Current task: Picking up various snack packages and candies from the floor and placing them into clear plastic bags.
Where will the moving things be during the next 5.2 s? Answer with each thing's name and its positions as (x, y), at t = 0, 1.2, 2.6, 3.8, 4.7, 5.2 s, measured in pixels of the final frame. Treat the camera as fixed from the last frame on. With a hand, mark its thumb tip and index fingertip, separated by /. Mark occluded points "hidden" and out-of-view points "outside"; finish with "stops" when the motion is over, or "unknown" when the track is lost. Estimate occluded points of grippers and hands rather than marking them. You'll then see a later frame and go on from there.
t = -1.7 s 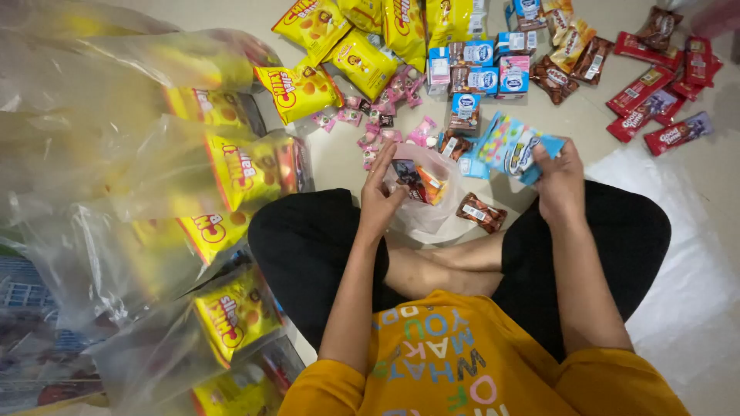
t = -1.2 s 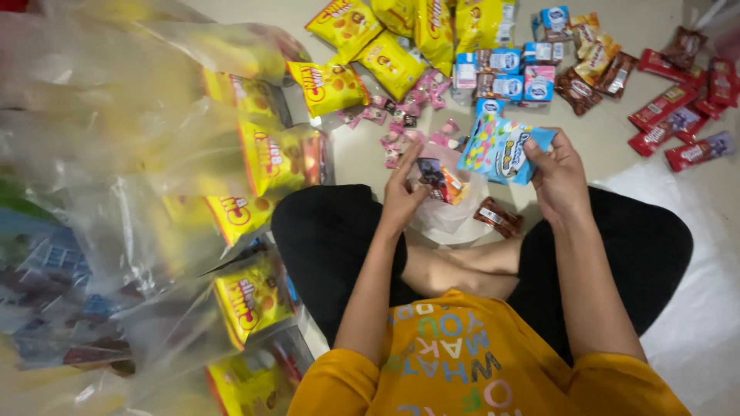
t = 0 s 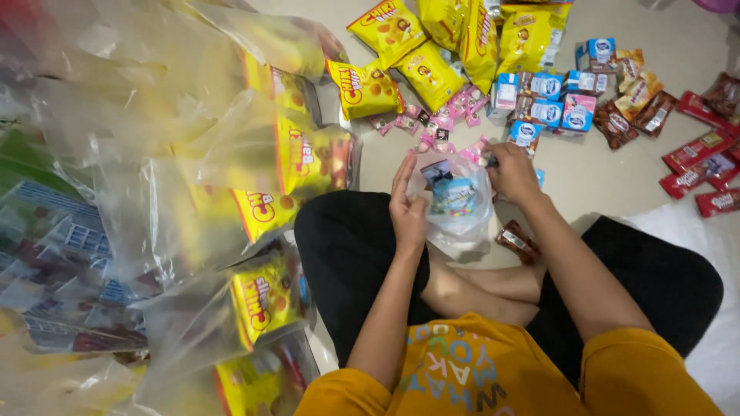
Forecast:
clear plastic bag with snacks: (454, 206) (460, 201) (452, 188) (418, 175) (418, 204) (427, 176)
blue candy packet: (454, 198) (455, 205) (450, 187) (415, 177) hidden hidden
small pink candy: (478, 154) (460, 193) hidden hidden hidden hidden
left hand: (424, 204)/(415, 156) (427, 208)/(421, 159) (423, 201)/(412, 153) (389, 193)/(387, 152) (413, 214)/(381, 175) (413, 176)/(403, 130)
right hand: (487, 170)/(484, 150) (481, 196)/(480, 177) (499, 129)/(495, 101) (432, 120)/(438, 99) (428, 174)/(424, 187) (472, 181)/(441, 126)

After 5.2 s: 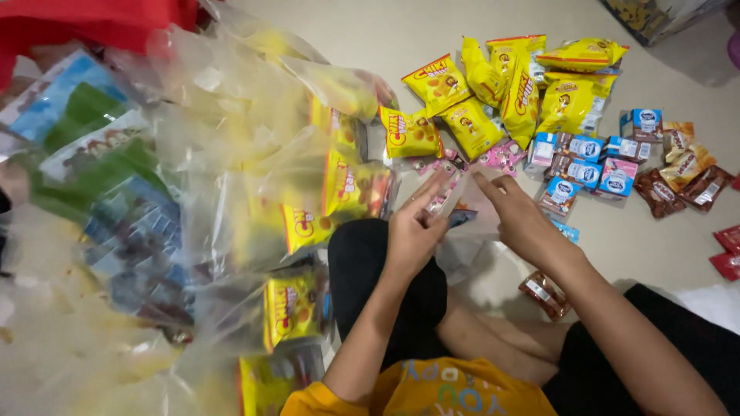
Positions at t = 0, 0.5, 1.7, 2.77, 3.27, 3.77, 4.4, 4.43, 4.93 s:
clear plastic bag with snacks: (459, 220) (467, 183) (475, 250) (471, 225) (364, 31) (323, 55) stops
yellow Chiki Balls packet: (520, 98) (523, 93) (513, 223) (466, 244) (374, 35) (338, 58) stops
left hand: (445, 218)/(440, 176) (431, 225)/(447, 193) (436, 259)/(439, 217) (459, 183)/(456, 198) outside/(325, 32) (254, 79)/(265, 61) (438, 239)/(439, 233) (439, 241)/(440, 235) (527, 331)/(531, 259)
right hand: (503, 230)/(477, 176) (498, 120)/(540, 105) (543, 226)/(528, 205) (582, 223)/(600, 191) unknown

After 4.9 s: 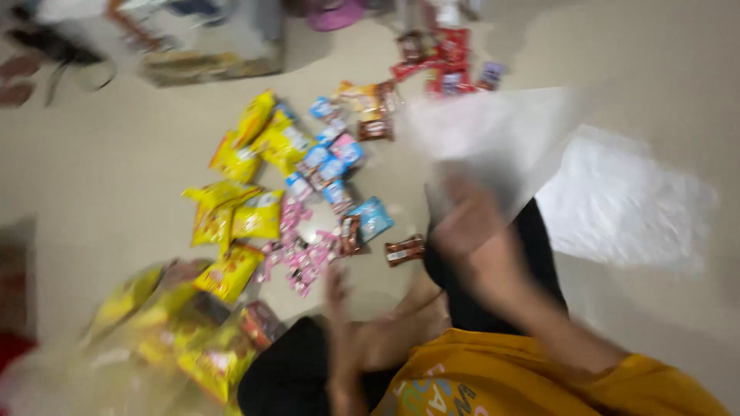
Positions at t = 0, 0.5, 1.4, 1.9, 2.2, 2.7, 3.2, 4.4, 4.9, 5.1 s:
clear plastic bag: (491, 144) (357, 288) (330, 284) (333, 287) (320, 314) (336, 275) (327, 267) stops
yellow Chiki Balls packet: (284, 144) (284, 144) (284, 144) (284, 144) (284, 144) (284, 144) (277, 143) (309, 262) (317, 244) (275, 205)
left hand: (372, 321)/(329, 276) (328, 312)/(314, 301) (284, 318)/(265, 329) (340, 342)/(312, 314) (314, 338)/(326, 350) (314, 306)/(311, 287) (315, 295)/(307, 265) (319, 292)/(302, 260) (320, 287)/(303, 257) (320, 287)/(307, 255)
right hand: (454, 228)/(456, 200) (397, 247)/(424, 204) (403, 263)/(405, 248) (353, 306)/(373, 257) (351, 323)/(350, 329) (372, 255)/(346, 257) (290, 143)/(292, 132) (332, 260)/(316, 245) (333, 252)/(321, 237) (283, 230)/(292, 210)

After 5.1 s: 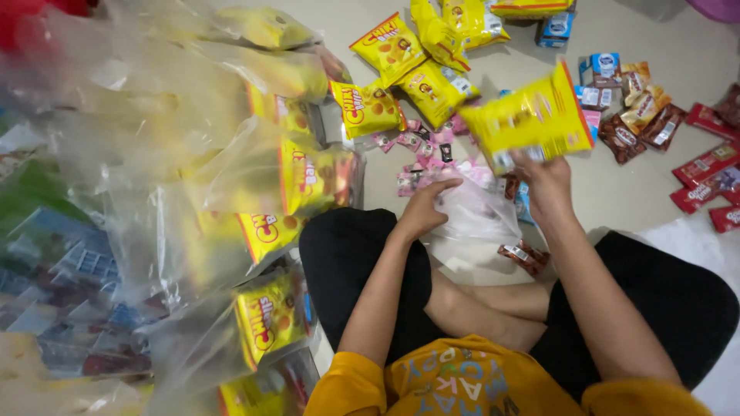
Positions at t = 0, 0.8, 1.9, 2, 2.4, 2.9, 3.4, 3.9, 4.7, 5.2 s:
clear plastic bag: (472, 214) (460, 202) (455, 210) (455, 206) (453, 202) (453, 202) (454, 194) (459, 195) (460, 184) (450, 190)
yellow Chiki Balls packet: (528, 119) (498, 200) (478, 242) (477, 244) (481, 241) (468, 240) (468, 239) (478, 228) (478, 221) (473, 227)
blue and brown milk carton: (529, 154) (529, 154) (529, 154) (526, 156) (526, 157) (475, 216) (465, 206) (470, 200) (469, 196) (464, 200)
brown snack packet: (621, 138) (621, 138) (621, 138) (621, 138) (621, 138) (621, 138) (621, 138) (621, 138) (610, 150) (539, 167)
left hand: (443, 216)/(462, 180) (443, 210)/(456, 175) (443, 248)/(463, 228) (443, 247)/(463, 230) (440, 239)/(462, 219) (437, 242)/(453, 201) (451, 232)/(466, 188) (443, 220)/(461, 190) (430, 223)/(453, 183) (429, 217)/(447, 185)
right hand: (506, 148)/(524, 138) (506, 215)/(509, 195) (531, 201)/(515, 189) (528, 166)/(542, 157) (514, 167)/(535, 150) (484, 235)/(488, 200) (472, 218)/(470, 199) (510, 213)/(497, 197) (592, 171)/(619, 156) (559, 174)/(559, 168)

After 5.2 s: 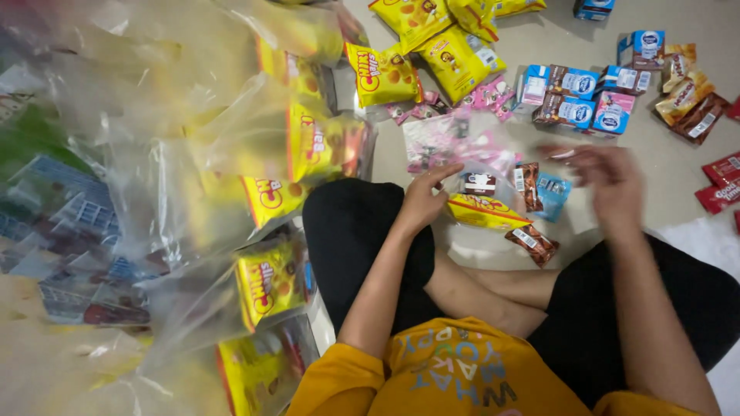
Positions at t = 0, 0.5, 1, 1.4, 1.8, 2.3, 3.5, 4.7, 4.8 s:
clear plastic bag: (465, 171) (455, 163) (458, 160) (466, 165) (470, 164) (464, 167) (455, 159) (462, 164) (461, 162)
yellow Chiki Balls packet: (486, 211) (477, 215) (468, 215) (475, 212) (476, 214) (482, 212) (466, 213) (483, 212) (484, 211)
brown snack packet: (563, 154) (449, 179) hidden hidden hidden hidden hidden hidden hidden
red and purple snack bar: (719, 196) (719, 196) (719, 196) (719, 196) (729, 189) hidden (460, 183) stops
blue candy packet: (552, 196) (552, 196) (552, 196) (552, 196) (552, 196) (552, 196) (552, 196) (594, 175) (573, 172)
right hand: (584, 163)/(584, 156) (461, 196)/(454, 180) (457, 193)/(451, 186) (647, 175)/(661, 155) (685, 192)/(691, 191) unknown

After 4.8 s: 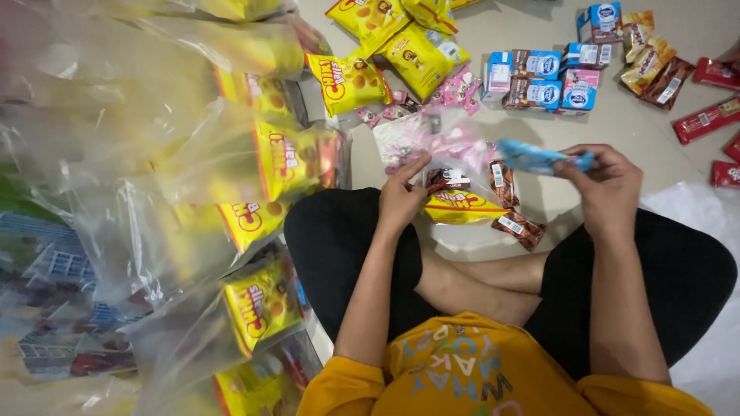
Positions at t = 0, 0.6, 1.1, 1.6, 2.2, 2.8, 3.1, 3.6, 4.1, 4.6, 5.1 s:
yellow Chiki Balls packet: (462, 207) (461, 207) (463, 209) (456, 210) (448, 204) (454, 197) (453, 193) (453, 197) (450, 195) (443, 187) (443, 188)
blue and brown milk carton: (454, 177) (451, 177) (447, 176) (449, 177) (447, 170) (446, 164) (443, 160) hidden hidden hidden hidden
red and purple snack bar: (437, 183) (431, 184) (429, 183) (431, 182) (428, 174) (422, 165) (421, 160) (421, 166) (415, 170) (408, 154) (407, 156)
blue candy packet: (541, 159) (509, 173) (471, 188) (464, 185) (449, 185) (458, 179) (454, 175) (457, 180) (456, 178) (444, 169) (442, 171)
small pink candy: hidden hidden hidden hidden hidden hidden (461, 96) (445, 157) hidden hidden hidden
left hand: (418, 193)/(429, 157) (417, 191)/(428, 157) (419, 192)/(431, 157) (419, 192)/(432, 158) (417, 184)/(420, 150) (410, 180)/(412, 145) (411, 179)/(412, 144) (410, 179)/(412, 144) (405, 182)/(406, 148) (401, 174)/(401, 139) (400, 174)/(401, 140)
right hand: (553, 167)/(566, 153) (527, 174)/(533, 164) (491, 187)/(488, 178) (472, 194)/(463, 173) (461, 188)/(455, 184) (463, 112)/(449, 93) (460, 107)/(461, 103) (447, 164)/(448, 155) (440, 121)/(427, 117) (435, 137)/(436, 122) (453, 137)/(454, 106)

